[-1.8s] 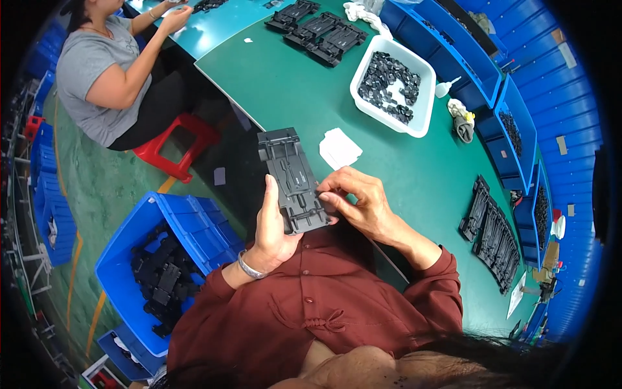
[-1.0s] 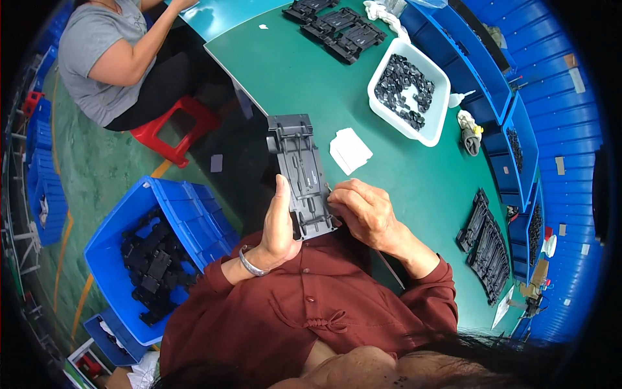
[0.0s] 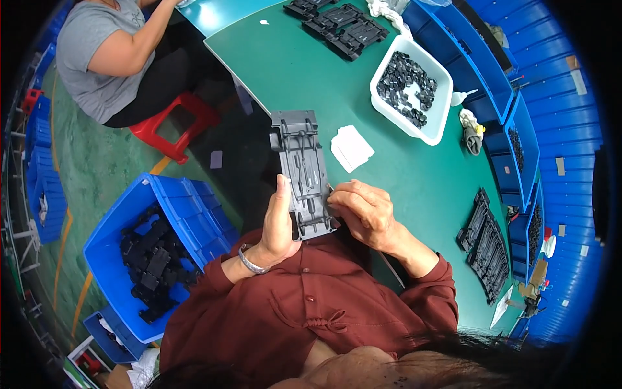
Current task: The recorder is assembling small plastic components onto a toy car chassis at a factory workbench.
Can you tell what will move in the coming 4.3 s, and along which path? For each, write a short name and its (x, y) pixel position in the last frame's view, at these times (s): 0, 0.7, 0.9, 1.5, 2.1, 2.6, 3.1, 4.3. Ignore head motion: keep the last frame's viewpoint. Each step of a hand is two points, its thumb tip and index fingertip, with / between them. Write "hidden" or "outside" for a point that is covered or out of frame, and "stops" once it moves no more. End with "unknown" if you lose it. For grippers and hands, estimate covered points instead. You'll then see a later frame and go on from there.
black plastic toy car chassis: (304, 175) (303, 175) (304, 175) (299, 172) (289, 170) (280, 180) (272, 190) (283, 256)
left hand: (277, 176)/(321, 178) (274, 175)/(322, 179) (275, 175)/(322, 180) (271, 170)/(319, 171) (256, 156)/(308, 166) (247, 168)/(300, 168) (250, 233)/(298, 192) (277, 290)/(309, 227)

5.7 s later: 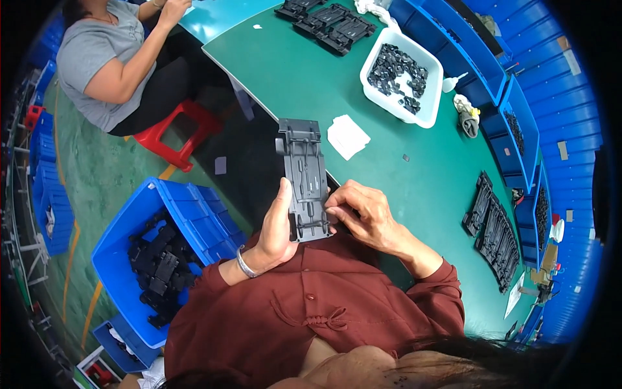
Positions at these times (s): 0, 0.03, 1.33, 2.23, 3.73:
black plastic toy car chassis: (304, 181) (304, 181) (289, 162) (284, 147) (283, 148)
small black plastic component: (406, 158) (406, 158) (406, 158) (409, 171) (355, 138)
left hand: (279, 179)/(321, 182) (279, 179)/(321, 182) (261, 166)/(310, 175) (258, 153)/(306, 156) (259, 159)/(304, 157)
right hand: (332, 210)/(335, 205) (332, 209)/(334, 205) (424, 159)/(423, 159) (411, 173)/(418, 169) (362, 141)/(362, 138)

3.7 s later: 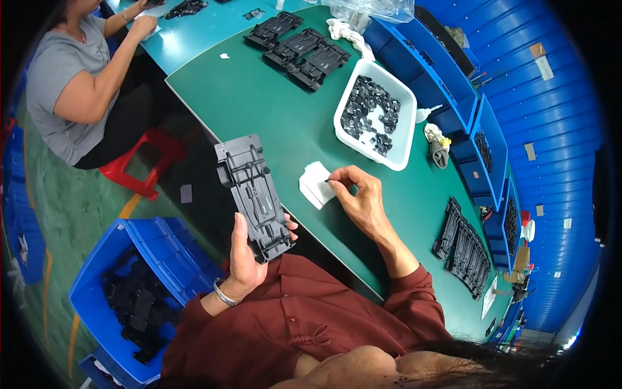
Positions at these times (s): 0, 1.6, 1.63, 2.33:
right hand: (334, 184)/(334, 180) (332, 185)/(330, 181) (332, 185)/(330, 181) (335, 196)/(327, 183)

